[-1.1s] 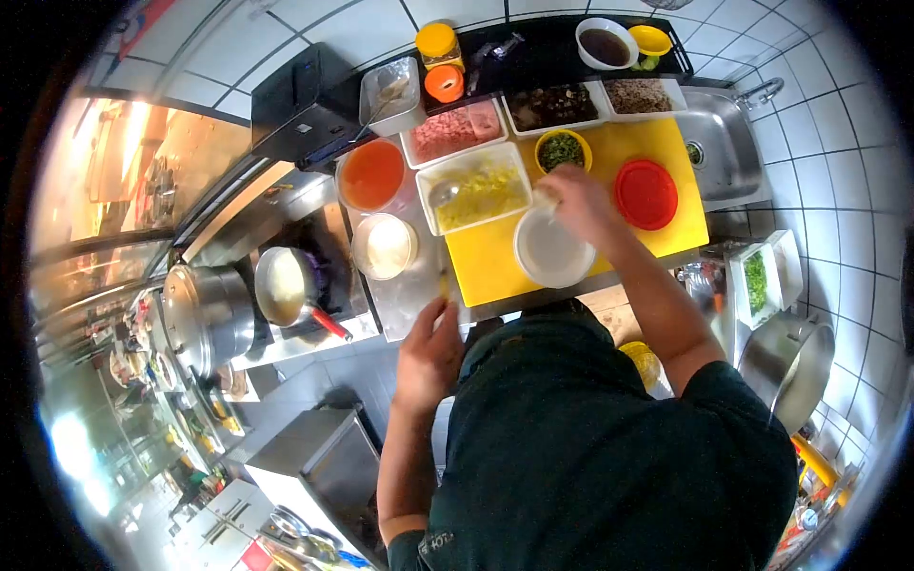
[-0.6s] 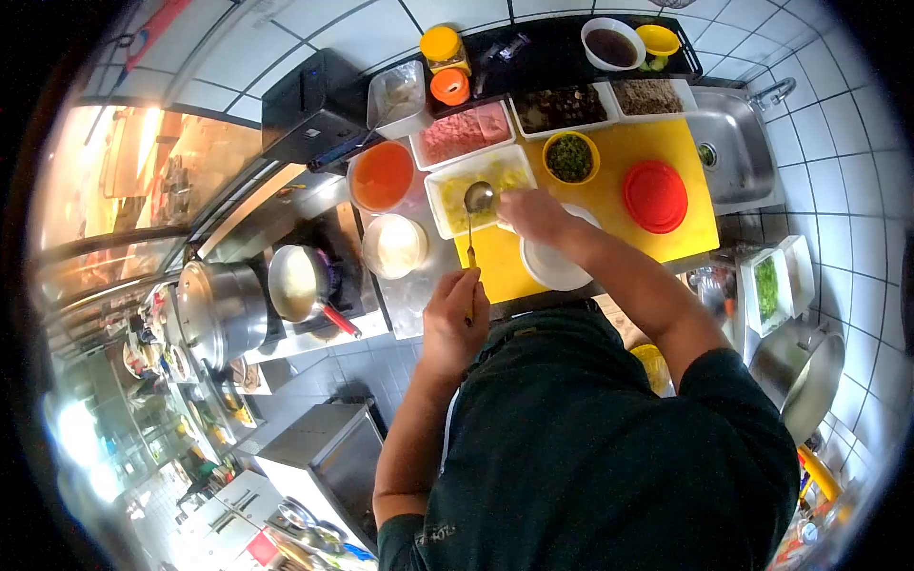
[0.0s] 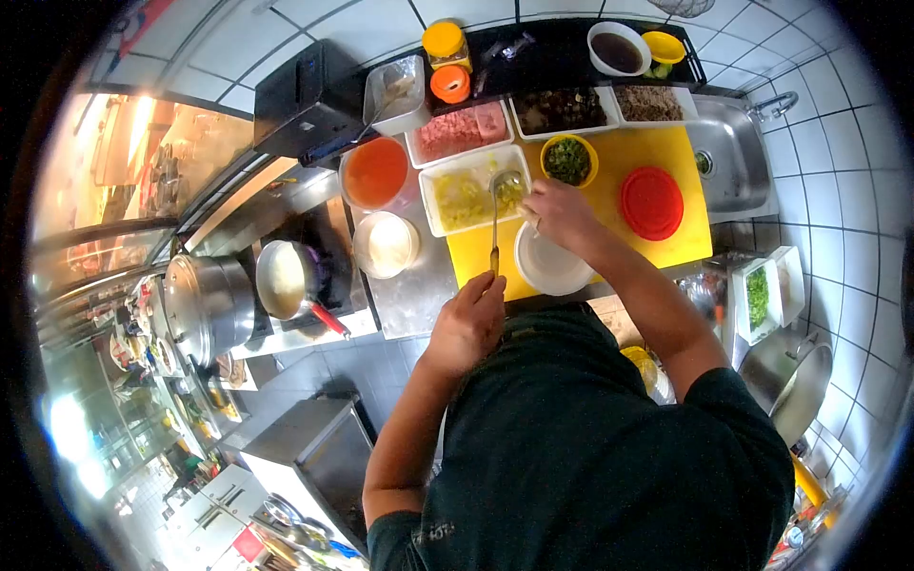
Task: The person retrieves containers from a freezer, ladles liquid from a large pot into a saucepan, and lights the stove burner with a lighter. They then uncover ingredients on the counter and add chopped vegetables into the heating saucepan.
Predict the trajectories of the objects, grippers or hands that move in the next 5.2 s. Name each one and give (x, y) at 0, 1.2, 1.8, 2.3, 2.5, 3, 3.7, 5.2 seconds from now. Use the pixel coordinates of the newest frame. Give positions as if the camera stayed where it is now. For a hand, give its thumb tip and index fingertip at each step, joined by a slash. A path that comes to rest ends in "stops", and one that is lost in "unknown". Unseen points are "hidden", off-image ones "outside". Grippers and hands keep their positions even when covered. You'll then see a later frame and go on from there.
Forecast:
metal ladle with yellow handle: (496, 240) (476, 233) (438, 239) (277, 333) (268, 352) (291, 337) (245, 340) (252, 357)
yellow bowl of chopped greens: (568, 160) (568, 160) (568, 160) (569, 159) (589, 162) (522, 156) (257, 255) (249, 255)
crumpled white tissue: (528, 214) (531, 211) (597, 182) (592, 179) (610, 181) (567, 175) (270, 252) (261, 255)
left hand: (499, 306)/(504, 280) (450, 263)/(455, 255) (380, 276)/(390, 263) (280, 389)/(278, 372) (297, 378)/(285, 368) (337, 380)/(328, 365) (284, 402)/(275, 387) (286, 410)/(279, 401)
right hand: (529, 212)/(530, 210) (537, 212)/(534, 209) (595, 185)/(607, 162) (590, 174)/(585, 162) (607, 176)/(602, 168) (553, 171)/(550, 156) (258, 260)/(263, 234) (254, 262)/(256, 234)

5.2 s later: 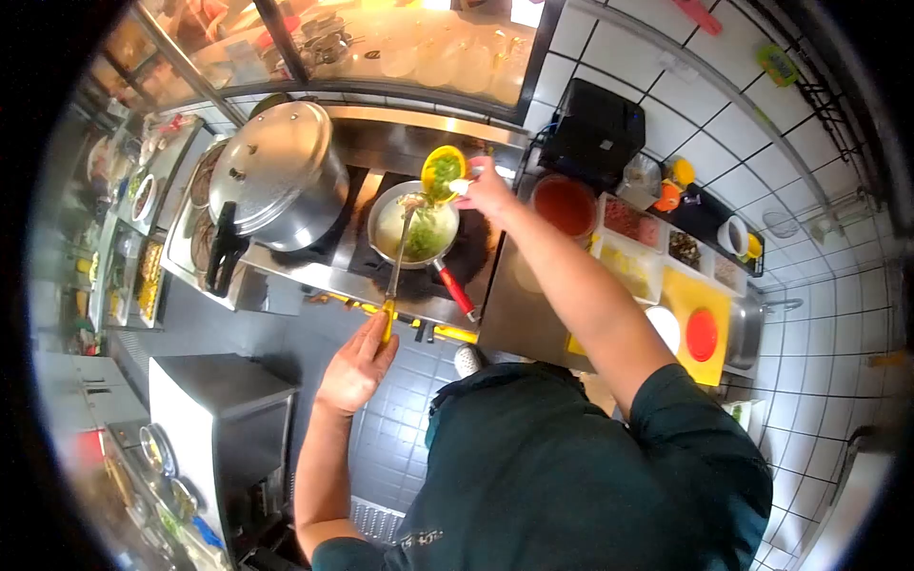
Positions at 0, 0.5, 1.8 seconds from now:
metal ladle with yellow handle: (397, 266) (419, 295) (663, 248)
yellow bowl of chopped greens: (444, 174) (527, 190) (707, 303)
crumpled white tissue: (460, 186) (549, 211) hidden
left hand: (388, 352)/(394, 336) (427, 357)/(420, 334) (646, 280)/(654, 272)
right hand: (453, 185)/(467, 166) (547, 206)/(547, 194) (667, 272)/(672, 253)

